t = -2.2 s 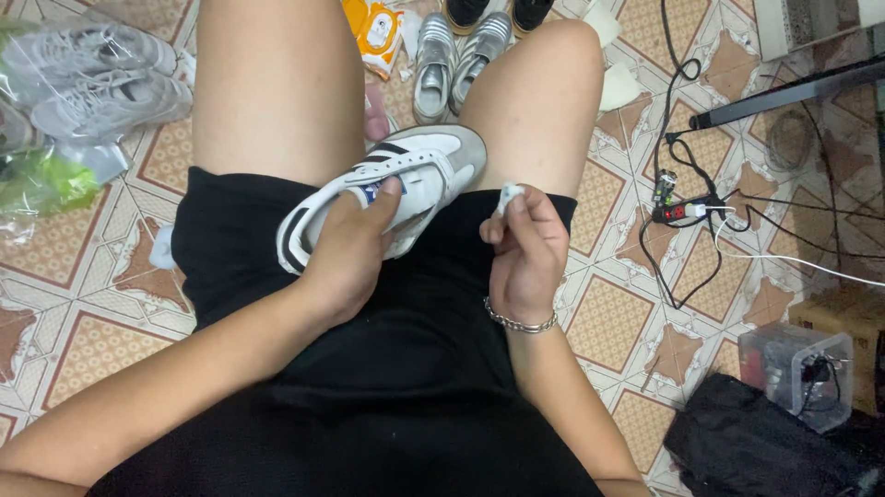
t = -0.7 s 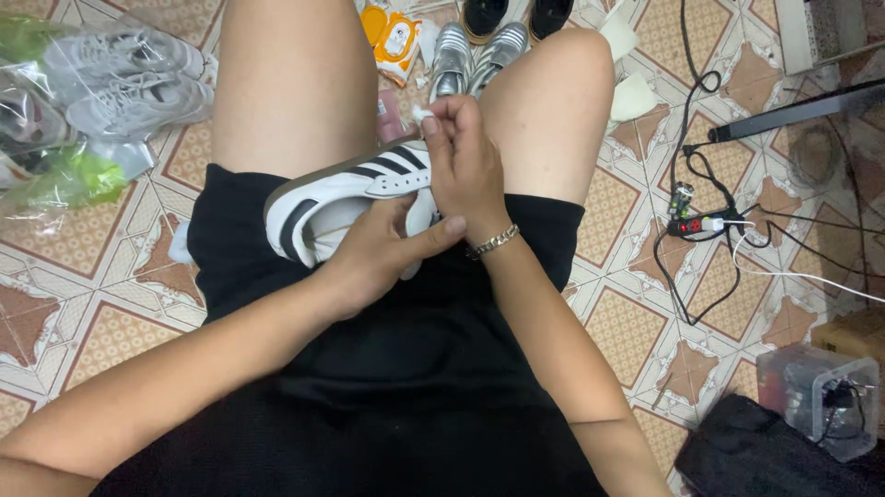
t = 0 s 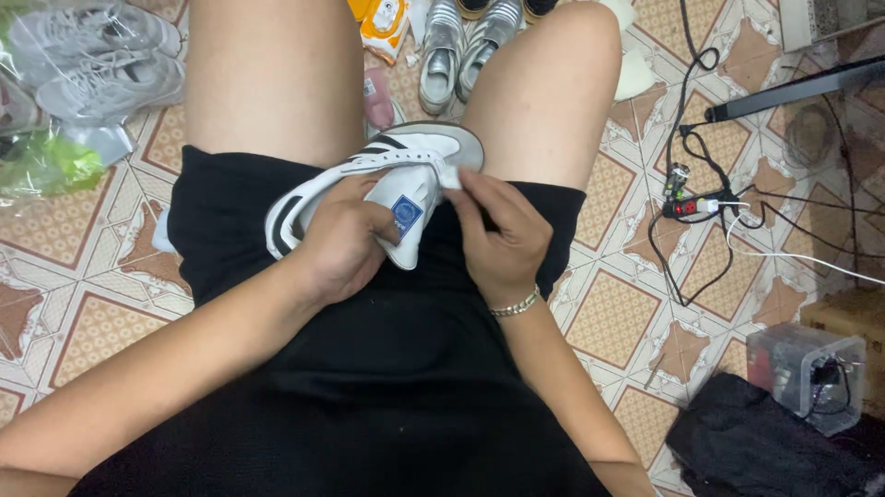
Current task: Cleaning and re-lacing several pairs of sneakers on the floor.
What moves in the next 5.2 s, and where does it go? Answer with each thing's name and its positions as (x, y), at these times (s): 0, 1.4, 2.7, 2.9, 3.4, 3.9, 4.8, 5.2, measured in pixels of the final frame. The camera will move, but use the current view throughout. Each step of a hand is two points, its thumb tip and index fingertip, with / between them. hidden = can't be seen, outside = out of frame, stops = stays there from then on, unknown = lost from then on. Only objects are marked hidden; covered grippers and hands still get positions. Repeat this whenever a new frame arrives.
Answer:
left hand: (396, 233)/(427, 181) (407, 233)/(433, 180) (393, 253)/(432, 203) (398, 267)/(436, 208) (414, 243)/(445, 201) (386, 224)/(429, 186) (386, 234)/(429, 196) (374, 225)/(432, 179)
right hand: (456, 186)/(465, 170) (474, 191)/(477, 186) (408, 201)/(414, 198) (404, 208)/(412, 204) (459, 180)/(466, 181) (450, 184)/(457, 183) (447, 189)/(451, 189) (459, 186)/(465, 188)

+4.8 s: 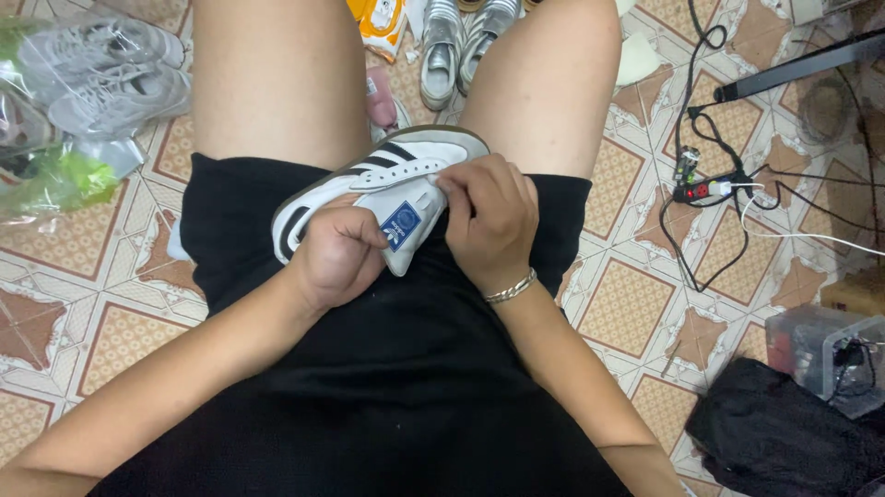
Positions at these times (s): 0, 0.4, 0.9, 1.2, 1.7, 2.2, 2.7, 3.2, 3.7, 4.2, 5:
white sneaker with black stripes: (382, 186) (381, 186) (381, 177) (384, 180) (379, 174) (373, 166) (254, 141) (268, 169) (286, 182) (292, 194) (304, 220)
small white wad of cleaning wipe: (434, 178) (442, 180) (402, 238) (380, 251) (405, 272) (387, 269) (400, 223) (287, 200) (393, 161) (363, 152) (349, 189)
left hand: (377, 233)/(418, 192) (364, 224)/(420, 175) (361, 170)/(409, 146) (367, 175)/(416, 160) (361, 172)/(410, 152) (354, 167)/(407, 150) (122, 171)/(229, 104) (248, 270)/(284, 165) (234, 273)/(309, 171) (355, 277)/(369, 209) (405, 316)/(388, 208)
right hand: (434, 183)/(438, 183) (446, 180)/(452, 182) (409, 231)/(414, 231) (386, 247)/(389, 247) (411, 267)/(411, 265) (404, 262)/(397, 259) (412, 220)/(408, 217) (304, 198)/(298, 184) (386, 180)/(388, 174) (374, 153)/(382, 144) (360, 187)/(365, 182)

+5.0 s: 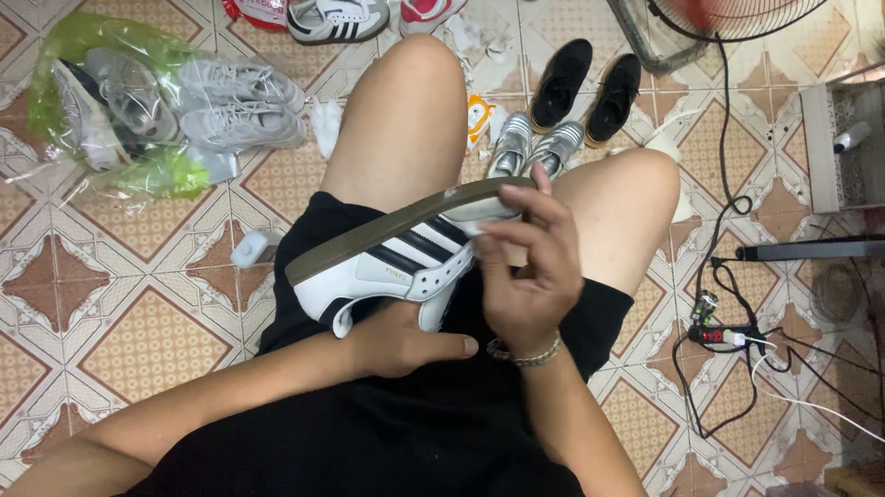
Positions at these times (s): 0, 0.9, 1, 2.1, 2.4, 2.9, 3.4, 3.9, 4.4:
white sneaker with black stripes: (408, 251) (382, 215) (387, 210) (400, 230) (400, 224) (404, 229) (408, 226) (403, 233) (409, 236)
small white wad of cleaning wipe: (473, 231) (455, 258) (457, 231) (395, 236) (432, 224) (425, 237) (424, 243) (385, 245) (404, 212)
left hand: (468, 349)/(470, 262) (372, 211)/(389, 217) (370, 197)/(386, 230) (395, 193)/(399, 228) (389, 191)/(400, 224) (398, 195)/(405, 229) (400, 189)/(408, 224) (402, 191)/(420, 212) (404, 199)/(421, 219)
right hand: (481, 231)/(487, 229) (469, 256)/(465, 247) (466, 242)/(463, 233) (411, 220)/(415, 216) (442, 217)/(441, 217) (431, 235)/(433, 233) (438, 233)/(438, 230) (392, 229)/(393, 220) (405, 220)/(407, 214)

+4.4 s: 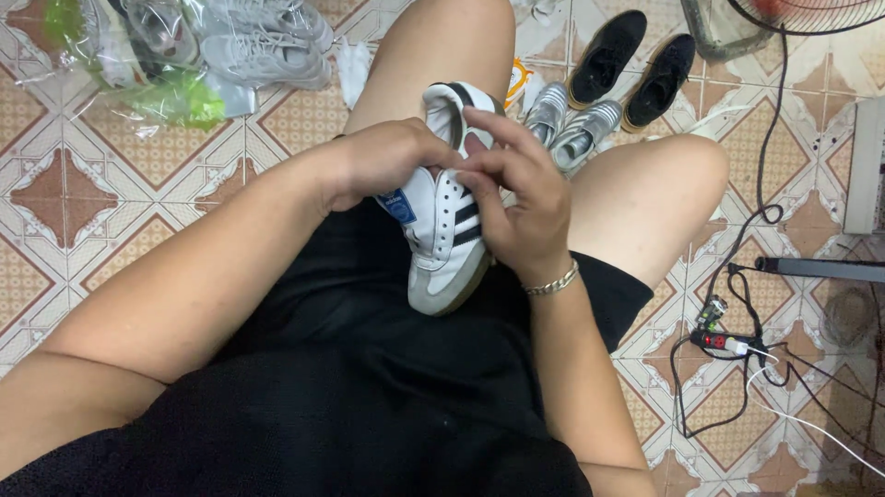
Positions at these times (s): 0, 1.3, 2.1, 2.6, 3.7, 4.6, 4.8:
white sneaker with black stripes: (449, 202) (458, 190) (463, 205) (480, 211) (480, 222) (479, 233) (490, 238)
small white wad of cleaning wipe: (454, 174) (517, 129) (507, 139) (542, 147) (511, 218) (526, 225) (580, 166)
left hand: (452, 161)/(465, 185) (462, 211)/(483, 142) (466, 235)/(495, 169) (465, 255)/(491, 173) (458, 269)/(493, 195) (449, 287)/(487, 212) (458, 291)/(497, 218)
right hand: (453, 183)/(458, 176) (522, 135)/(524, 128) (497, 150)/(499, 143) (541, 152)/(546, 147) (536, 198)/(542, 190) (557, 197)/(564, 195) (578, 182)/(584, 179)

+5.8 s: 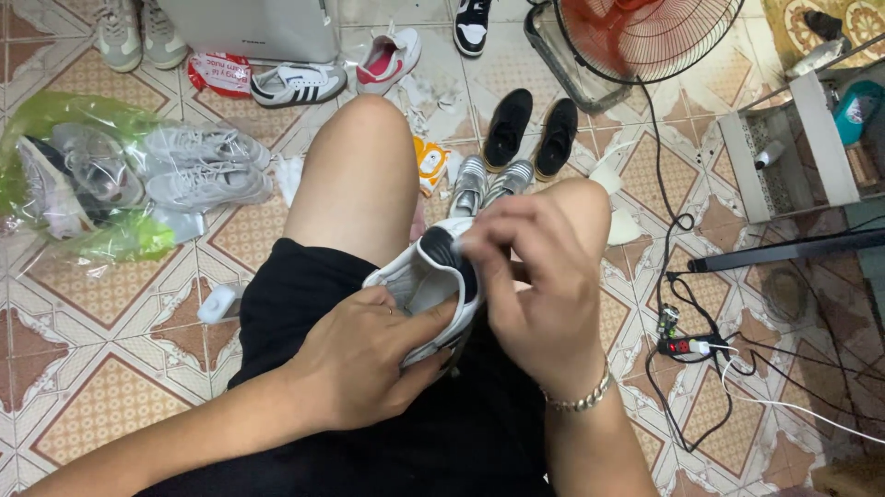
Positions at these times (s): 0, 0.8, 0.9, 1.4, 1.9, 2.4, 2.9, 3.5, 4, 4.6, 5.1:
white sneaker with black stripes: (431, 290) (430, 283) (417, 284) (377, 209) (370, 224) (367, 217) (355, 213) (376, 206) (379, 210) (362, 217) (359, 214)
small white wad of cleaning wipe: (460, 246) (474, 224) (456, 268) (464, 278) (399, 258) (403, 249) (403, 271) (407, 264) (400, 250) (379, 257) (380, 241)
left hand: (443, 363)/(465, 305) (433, 357)/(444, 300) (429, 353)/(436, 296) (382, 289)/(388, 217) (410, 304)/(395, 235) (407, 292)/(390, 231) (407, 286)/(388, 230) (432, 287)/(412, 232) (429, 284)/(414, 229) (383, 283)/(327, 216) (371, 281)/(334, 227)
right hand: (483, 236)/(485, 233) (477, 237)/(479, 232) (473, 247)/(475, 242) (477, 274)/(468, 272) (419, 246)/(419, 239) (412, 242)/(417, 237) (407, 257)/(415, 251) (410, 257)/(421, 253) (414, 252)/(424, 249) (392, 253)/(394, 246) (370, 256)/(375, 248)

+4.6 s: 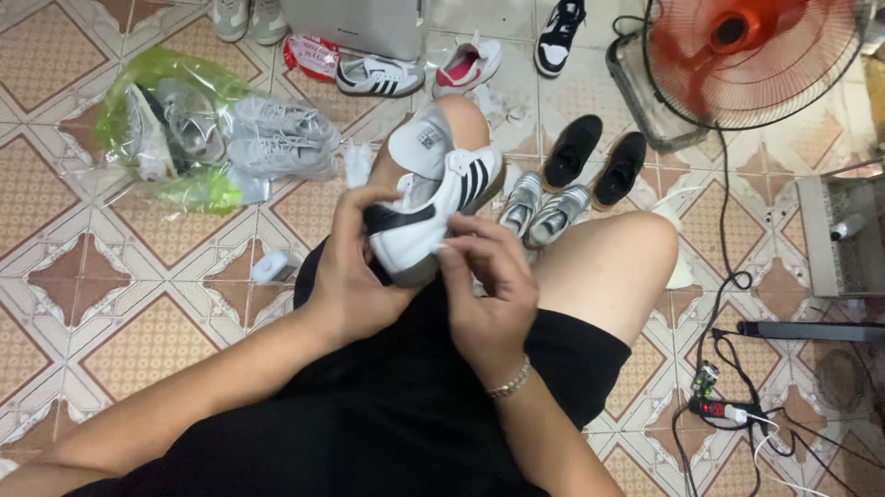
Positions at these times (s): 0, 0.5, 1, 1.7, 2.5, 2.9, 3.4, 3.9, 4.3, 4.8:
white sneaker with black stripes: (431, 207) (427, 205) (431, 202) (436, 206) (442, 207) (437, 214) (403, 256) (379, 289) stops
small white wad of cleaning wipe: (440, 248) (444, 233) (408, 278) (454, 238) (407, 280) (453, 245) (444, 238) (392, 281) (396, 252) (398, 269)
left hand: (438, 274)/(401, 200) (425, 271)/(403, 212) (428, 274)/(410, 221) (433, 279)/(420, 228) (441, 279)/(430, 243) (440, 287)/(424, 239) (400, 352)/(376, 259) (375, 360)/(375, 289) (381, 366)/(381, 290) (383, 364)/(384, 298)
right hand: (452, 246)/(455, 240) (432, 245)/(438, 239) (424, 257)/(431, 252) (442, 250)/(448, 246) (430, 266)/(442, 267) (442, 251)/(451, 251) (446, 243)/(451, 239) (393, 274)/(397, 268) (394, 267)/(399, 263) (396, 285)/(396, 279)

